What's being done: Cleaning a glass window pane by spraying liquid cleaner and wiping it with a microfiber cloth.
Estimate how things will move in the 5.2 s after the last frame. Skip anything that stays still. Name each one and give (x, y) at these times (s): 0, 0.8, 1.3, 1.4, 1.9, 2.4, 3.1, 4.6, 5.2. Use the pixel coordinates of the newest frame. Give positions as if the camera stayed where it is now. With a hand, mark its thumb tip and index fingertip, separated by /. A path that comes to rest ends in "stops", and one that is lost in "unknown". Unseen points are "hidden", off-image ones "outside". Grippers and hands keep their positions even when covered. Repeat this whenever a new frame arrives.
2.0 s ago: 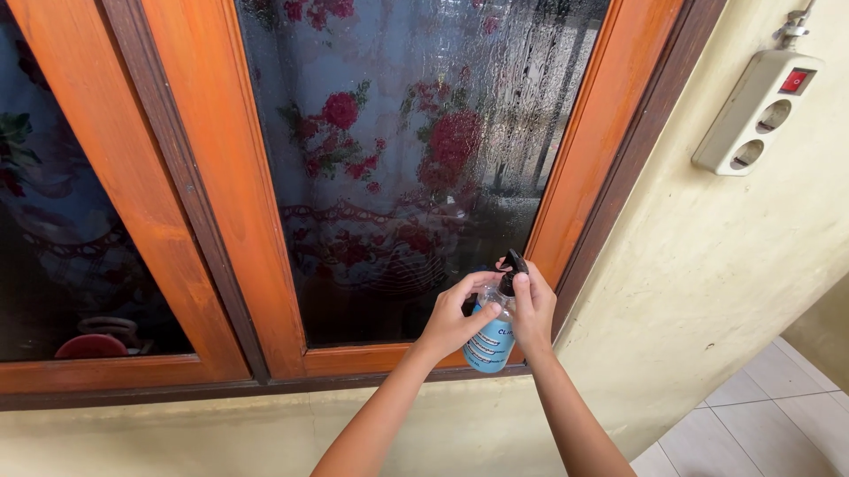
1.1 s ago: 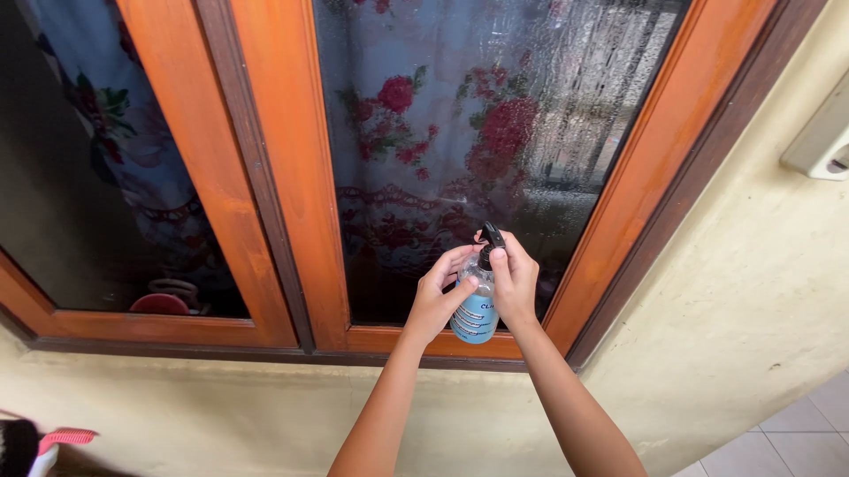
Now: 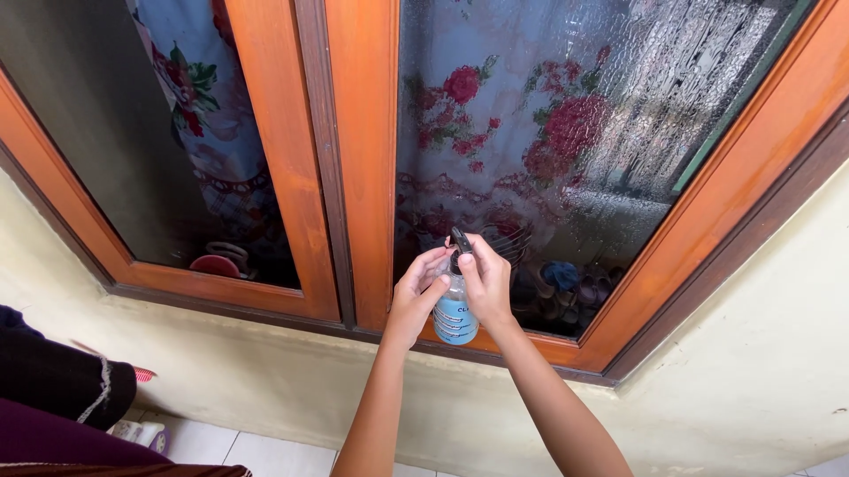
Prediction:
clear spray bottle with blue label: (455, 299) (457, 326) (475, 342) (478, 341) (506, 336) (545, 331) (573, 346) (540, 354) (509, 348)
left hand: (447, 276)/(446, 248) (442, 291)/(446, 277) (467, 304)/(471, 286) (474, 307)/(476, 286) (506, 302)/(508, 283) (540, 297)/(547, 283) (553, 313)/(554, 293) (514, 323)/(515, 305) (481, 320)/(481, 303)
right hand: (460, 249)/(452, 240) (454, 279)/(449, 274) (483, 288)/(475, 283) (488, 287)/(480, 278) (524, 283)/(517, 275) (567, 278)/(557, 271) (607, 302)/(592, 301) (553, 310)/(545, 312) (511, 304)/(506, 300)

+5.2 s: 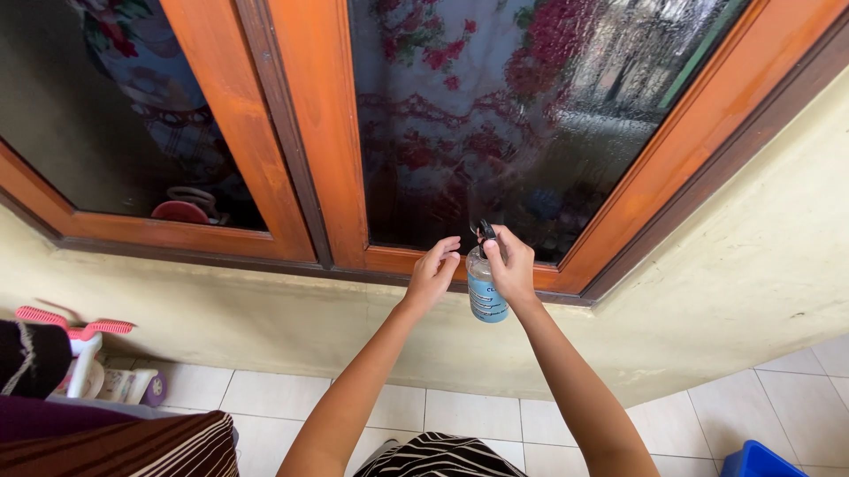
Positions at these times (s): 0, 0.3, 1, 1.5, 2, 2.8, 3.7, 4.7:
clear spray bottle with blue label: (486, 281) (469, 279) (440, 279) (436, 284) (446, 301) (479, 312) (503, 305) (535, 330)
left hand: (456, 254)/(457, 237) (441, 253)/(442, 237) (413, 253)/(416, 242) (402, 258)/(410, 251) (407, 268)/(413, 261) (429, 269)/(435, 264) (453, 267)/(460, 262) (476, 276)/(483, 271)
right hand: (487, 236)/(482, 232) (469, 237)/(467, 238) (430, 238)/(427, 228) (421, 244)/(423, 243) (425, 266)/(425, 261) (466, 271)/(463, 263) (511, 262)/(503, 258) (541, 287)/(536, 290)

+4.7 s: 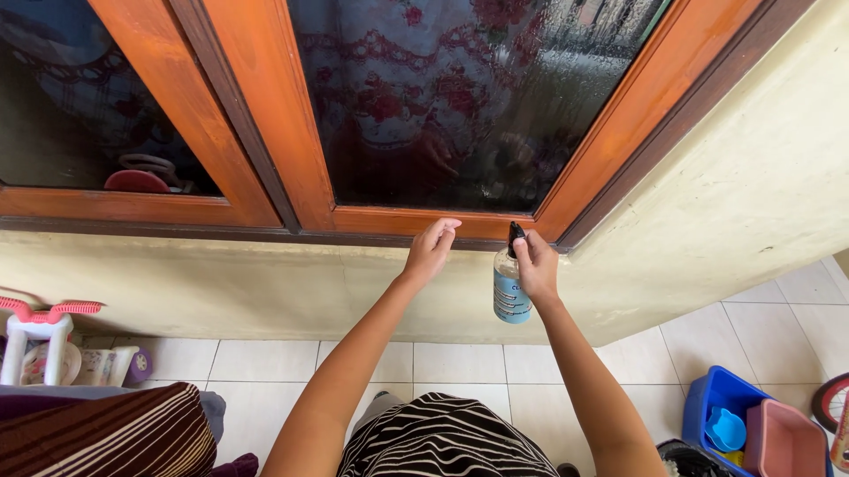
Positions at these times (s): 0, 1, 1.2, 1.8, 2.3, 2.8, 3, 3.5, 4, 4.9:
clear spray bottle with blue label: (512, 281) (535, 247) (529, 255) (529, 262) (537, 258) (558, 252) (573, 258) (601, 272) (633, 308) (737, 422)
left hand: (451, 230)/(458, 224) (479, 216)/(486, 209) (482, 213)/(487, 206) (497, 222)/(504, 216) (519, 226)/(529, 221) (551, 233)/(561, 228) (568, 236)/(578, 231) (608, 252)/(617, 249) (642, 298)/(652, 289) (734, 435)/(771, 415)
right hand: (517, 237)/(513, 241) (566, 201)/(549, 199) (548, 210)/(535, 211) (548, 222)/(538, 213) (566, 221)/(557, 212) (594, 222)/(586, 213) (611, 224)/(604, 216) (644, 244)/(643, 238) (684, 286)/(684, 282) (798, 420)/(806, 418)

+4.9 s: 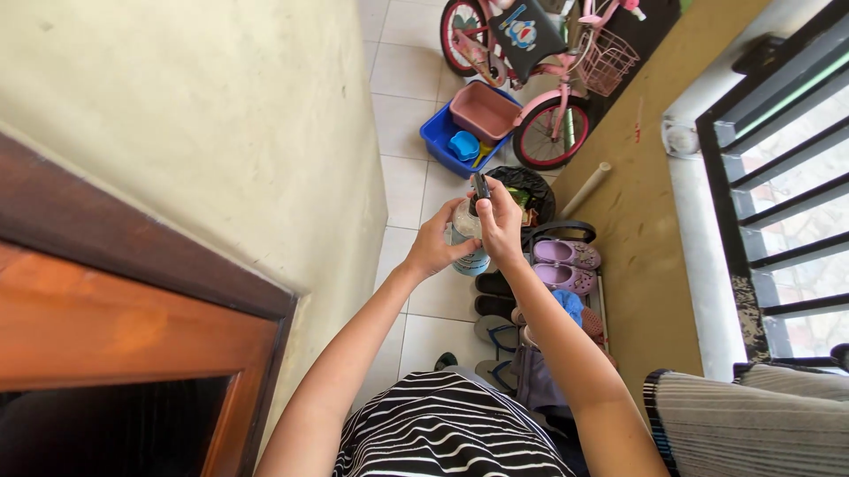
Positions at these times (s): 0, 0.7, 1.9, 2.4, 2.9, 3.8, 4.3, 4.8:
clear spray bottle with blue label: (471, 235) (541, 219) (624, 216) (619, 243) (625, 265) (628, 301) (626, 308) (635, 311)
left hand: (481, 244)/(468, 199) (548, 238)/(543, 192) (601, 252)/(630, 217) (592, 278)/(619, 249) (596, 294)/(620, 270) (597, 309)/(619, 297) (594, 313)/(616, 304) (590, 319)/(611, 311)
right hand: (478, 196)/(475, 181) (561, 189)/(560, 175) (640, 223)/(646, 222) (616, 256)/(633, 254) (619, 276)/(635, 276) (616, 314)/(632, 317) (615, 321)/(630, 328) (627, 325)/(642, 331)

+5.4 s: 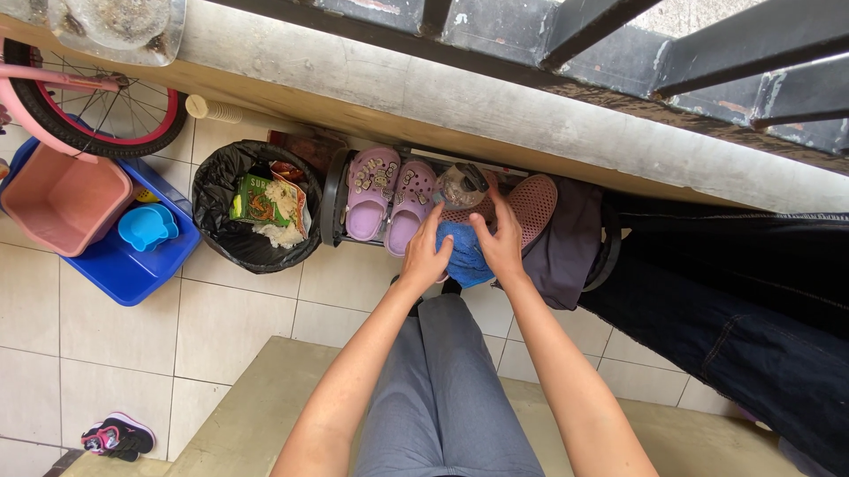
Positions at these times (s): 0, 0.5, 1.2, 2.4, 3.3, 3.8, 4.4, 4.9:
blue microfiber cloth: (463, 253) (458, 248) (458, 245) (396, 255) (255, 283) (153, 349) (108, 471) outside
left hand: (448, 236)/(440, 199) (441, 250)/(440, 216) (447, 257)/(440, 227) (415, 275)/(360, 219) (278, 281)/(164, 257) (198, 329)/(41, 358) (132, 455)/outside outside
right hand: (471, 213)/(490, 187) (453, 255)/(463, 218) (457, 240)/(468, 222) (414, 237)/(393, 215) (259, 259)/(240, 221) (144, 311)/(125, 296) (84, 429)/(97, 427) outside

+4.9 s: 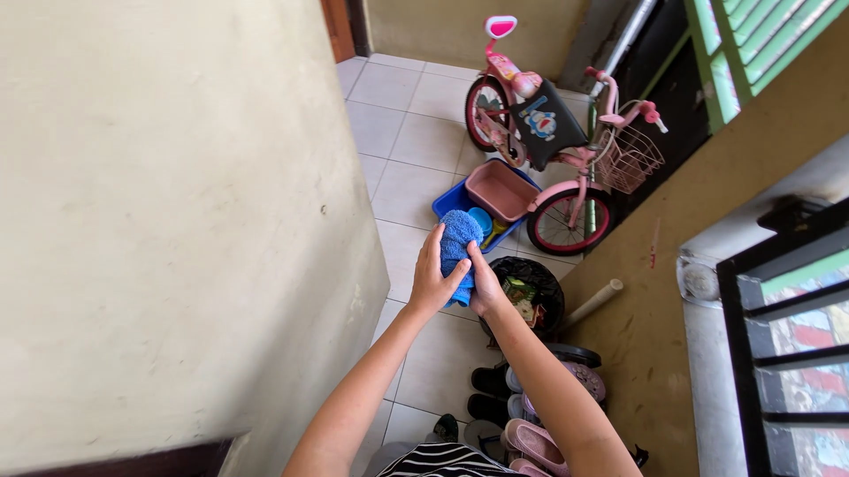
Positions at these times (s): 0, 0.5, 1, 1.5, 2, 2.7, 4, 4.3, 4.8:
blue microfiber cloth: (459, 252) (406, 264) (367, 306) (327, 340) (285, 367) (233, 435) outside outside outside
left hand: (468, 260)/(440, 222) (408, 265)/(381, 233) (358, 311)/(335, 280) (313, 349)/(287, 318) (263, 383)/(234, 352) (209, 473)/(161, 452) outside outside outside
right hand: (474, 239)/(448, 241) (423, 246)/(395, 249) (385, 287)/(358, 288) (344, 318)/(317, 322) (301, 341)/(275, 347) (248, 401)/(223, 406) outside outside outside

